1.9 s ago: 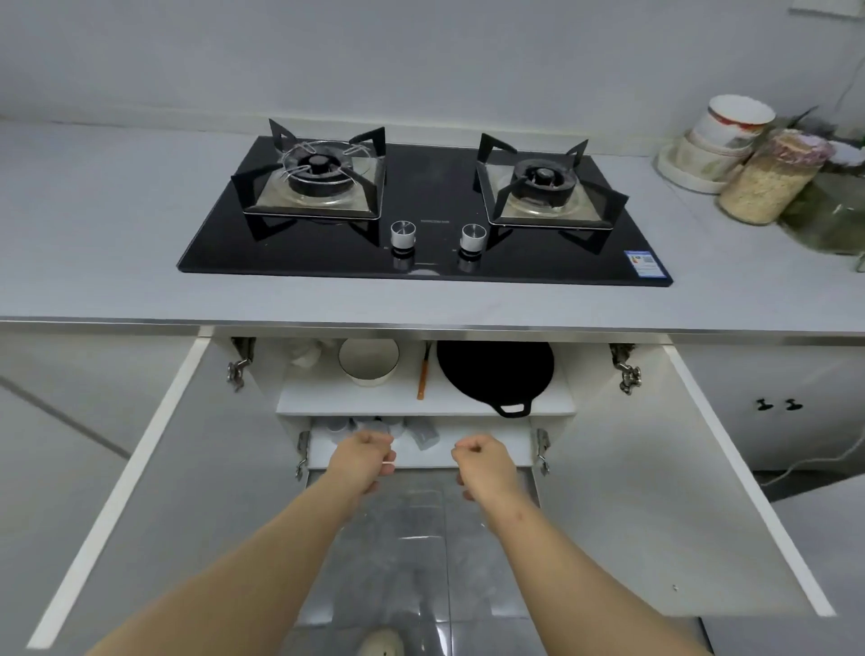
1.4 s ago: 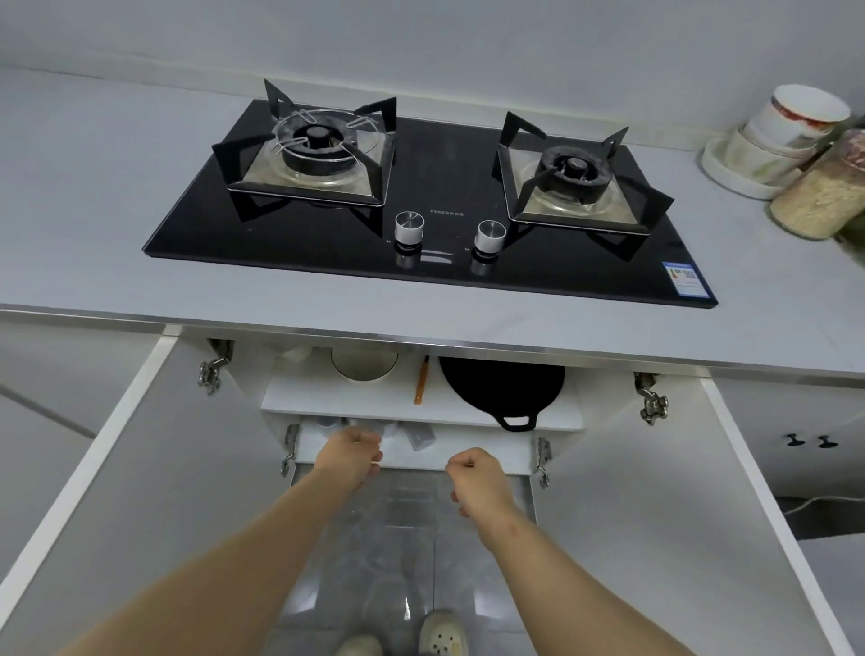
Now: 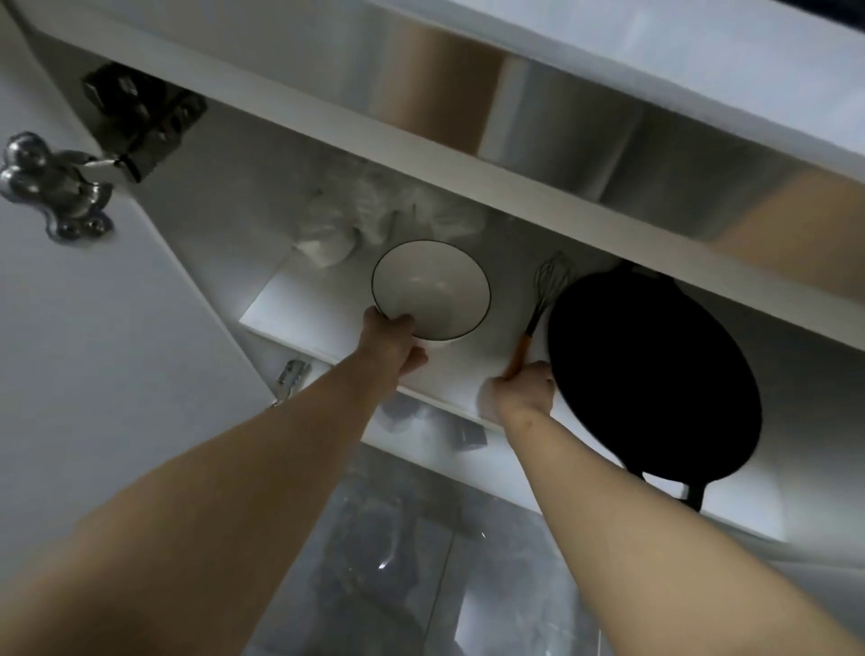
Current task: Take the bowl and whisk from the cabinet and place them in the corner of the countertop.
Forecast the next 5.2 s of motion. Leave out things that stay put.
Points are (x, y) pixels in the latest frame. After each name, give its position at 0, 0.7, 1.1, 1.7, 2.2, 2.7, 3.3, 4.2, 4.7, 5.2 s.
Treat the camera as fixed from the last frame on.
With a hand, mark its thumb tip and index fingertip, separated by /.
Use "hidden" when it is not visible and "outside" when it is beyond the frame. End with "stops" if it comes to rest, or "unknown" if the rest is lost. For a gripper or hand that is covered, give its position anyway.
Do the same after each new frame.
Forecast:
white bowl with dark rim: (431, 291) (366, 402) outside hidden hidden hidden outside outside outside outside
wire whisk with orange handle: (530, 329) (538, 453) outside hidden hidden hidden outside outside outside outside
left hand: (409, 319)/(397, 307) (330, 463)/(319, 430) unknown
right hand: (503, 374)/(527, 364) (534, 520)/(526, 529) outside unknown

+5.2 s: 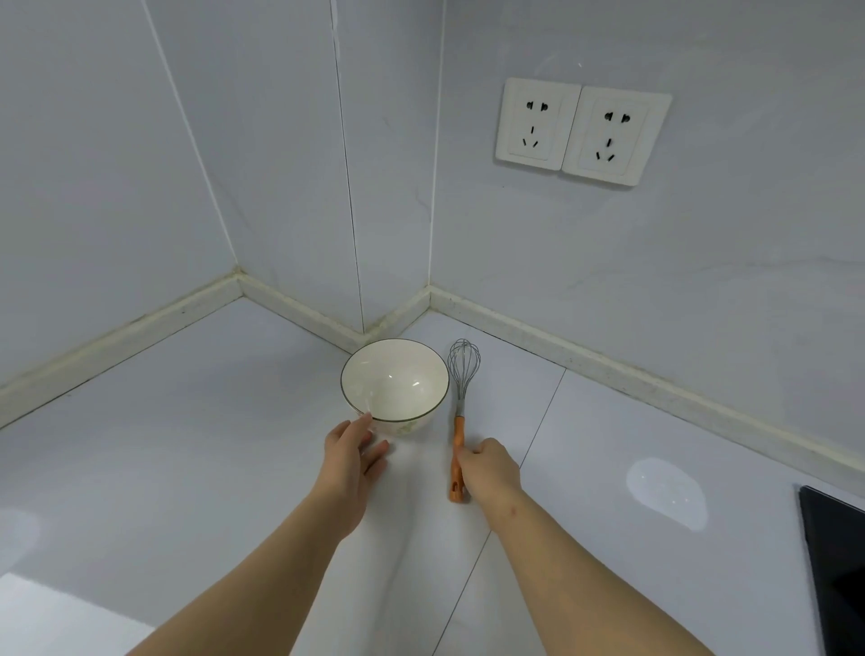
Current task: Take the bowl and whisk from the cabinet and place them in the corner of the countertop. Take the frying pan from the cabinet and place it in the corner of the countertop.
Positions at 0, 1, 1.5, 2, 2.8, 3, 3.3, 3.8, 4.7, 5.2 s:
left hand: (371, 414)/(366, 418) outside unknown
right hand: (466, 432)/(467, 460) outside unknown

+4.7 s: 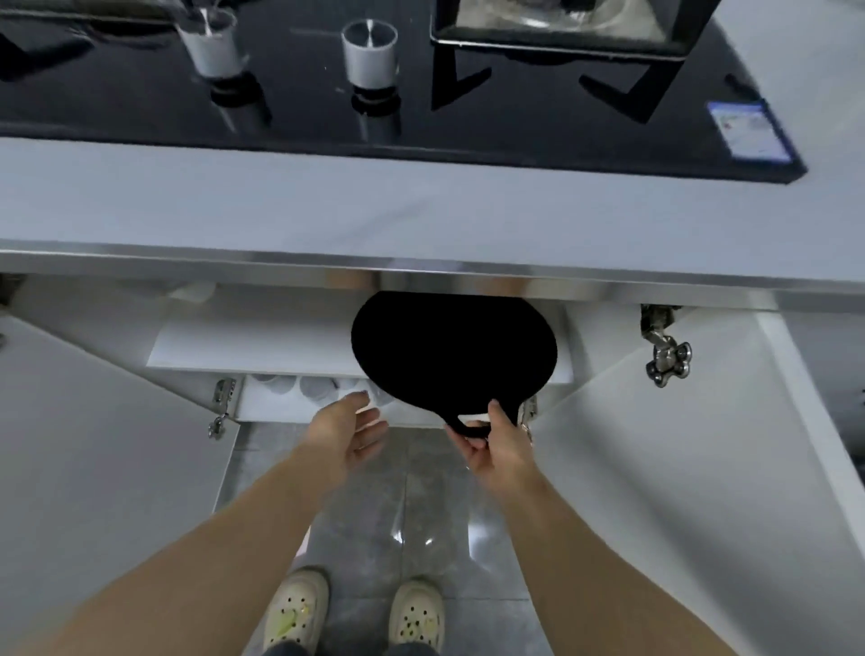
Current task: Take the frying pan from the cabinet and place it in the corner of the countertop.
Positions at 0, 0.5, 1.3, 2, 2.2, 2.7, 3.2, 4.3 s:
flat black two-handled frying pan: (454, 352) (270, 532) hidden outside outside outside outside outside
left hand: (365, 396)/(375, 397) (104, 591)/(148, 554) unknown
right hand: (485, 403)/(470, 407) (384, 627)/(368, 648) unknown

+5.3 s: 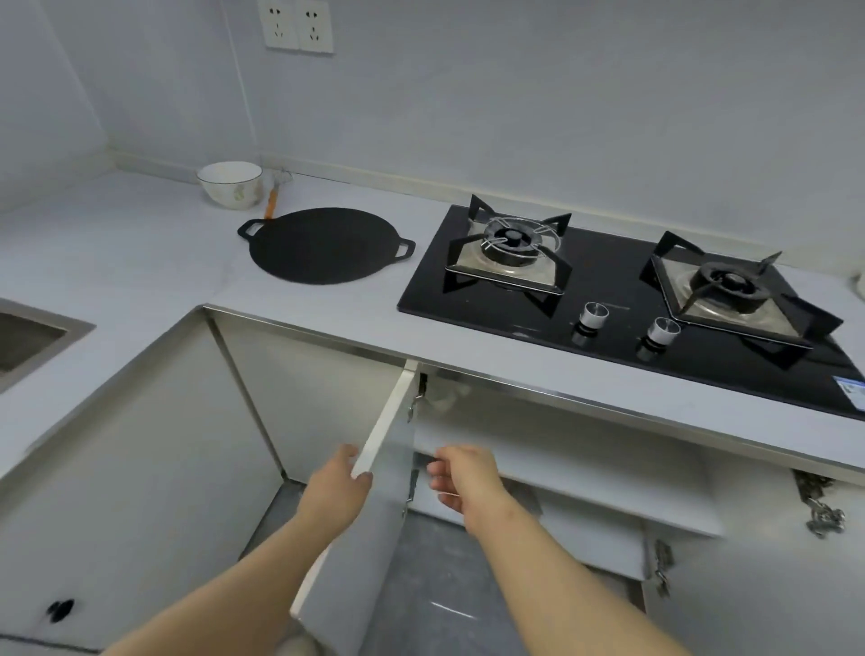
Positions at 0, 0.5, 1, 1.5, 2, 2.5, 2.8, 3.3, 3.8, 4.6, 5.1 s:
white cabinet door with black knob: (368, 514) (399, 534) (480, 480) (488, 466) (483, 458) (468, 458) stops
white cabinet door with black knob: (770, 582) (770, 582) (770, 582) (770, 582) (770, 582) (770, 582) (770, 582) (770, 582) (770, 582) (755, 630) (699, 574)
left hand: (364, 466)/(359, 447) (407, 533)/(409, 532) (561, 499)/(567, 489) (608, 437)/(575, 433) (593, 416)/(605, 418) (592, 423)/(564, 401) (612, 445)/(600, 429) (823, 576)/(834, 566) outside outside (723, 555)/(740, 553)
right hand: (442, 457)/(438, 456) (504, 530)/(501, 532) (621, 516)/(620, 514) (694, 464)/(696, 460) (671, 453)/(670, 449) (679, 464)/(676, 461) (702, 484)/(696, 480) outside outside outside (791, 577)/(791, 587)

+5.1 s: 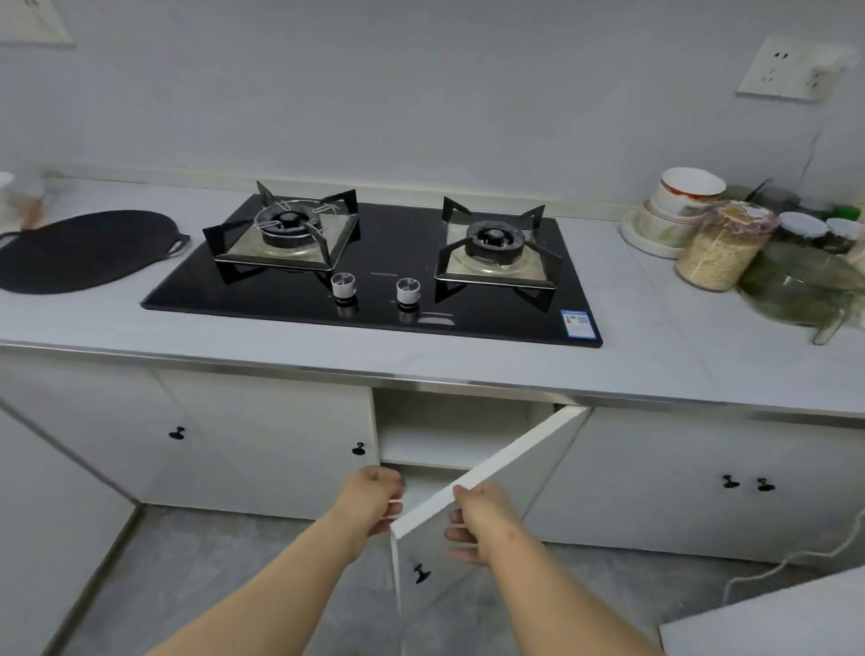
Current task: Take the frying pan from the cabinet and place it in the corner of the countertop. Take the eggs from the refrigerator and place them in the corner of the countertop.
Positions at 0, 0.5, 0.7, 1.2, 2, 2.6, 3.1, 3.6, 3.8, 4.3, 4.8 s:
white cabinet door with black knob: (487, 507) (454, 463) (454, 458) (456, 450) (474, 449) (474, 449) hidden hidden hidden hidden hidden
left hand: (393, 484)/(404, 479) (347, 432)/(351, 432) (356, 447)/(353, 441) (357, 400)/(371, 395) (378, 391)/(384, 389) (542, 311)/(555, 315) outside outside outside outside unknown
right hand: (459, 491)/(453, 500) (427, 436)/(415, 445) (427, 427)/(415, 435) (417, 405)/(408, 405) (419, 390)/(415, 391) (593, 349)/(583, 347) outside outside outside outside unknown

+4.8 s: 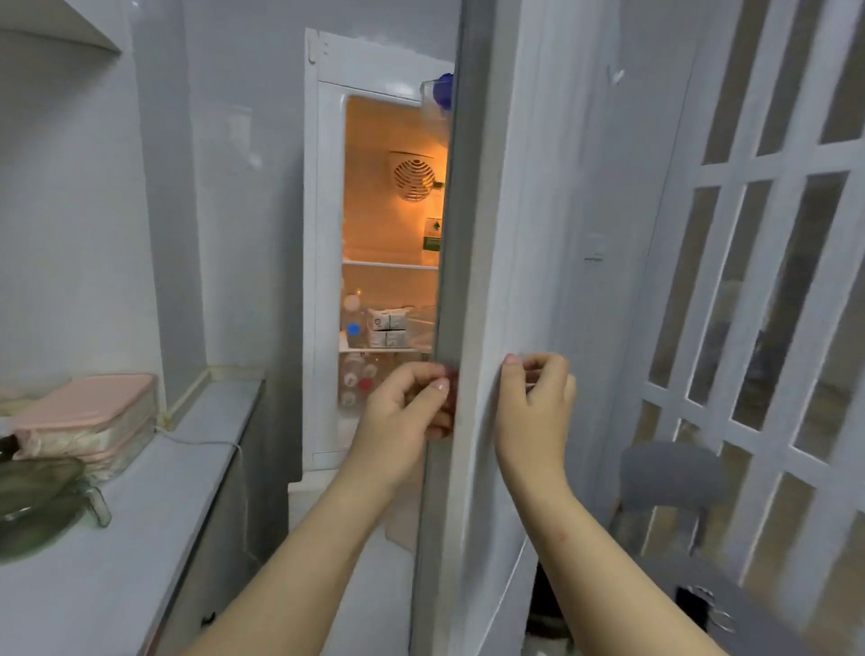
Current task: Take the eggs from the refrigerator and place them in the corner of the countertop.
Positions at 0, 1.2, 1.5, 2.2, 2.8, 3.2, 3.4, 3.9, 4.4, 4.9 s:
white refrigerator door: (527, 331) (738, 312) stops
pale egg: hidden (718, 341) (718, 341) (718, 341) (718, 341) (718, 341) (725, 343) (734, 346) (735, 324) (737, 301)
left hand: (444, 382)/(459, 378) (739, 385)/(773, 383) (663, 346)/(684, 342) (668, 299)/(686, 299) (750, 335)/(765, 326) (762, 352)/(757, 341) (762, 349)/(759, 343) (738, 361)/(749, 370) (761, 341)/(757, 327) (763, 335)/(758, 316)
right hand: (509, 351)/(513, 363) (853, 408)/(844, 365) (769, 369)/(764, 350) (752, 329)/(744, 334) (763, 347)/(790, 336) (747, 350)/(764, 346) (751, 350)/(764, 349) (757, 359)/(774, 361) (753, 349)/(800, 336) (779, 341)/(808, 328)

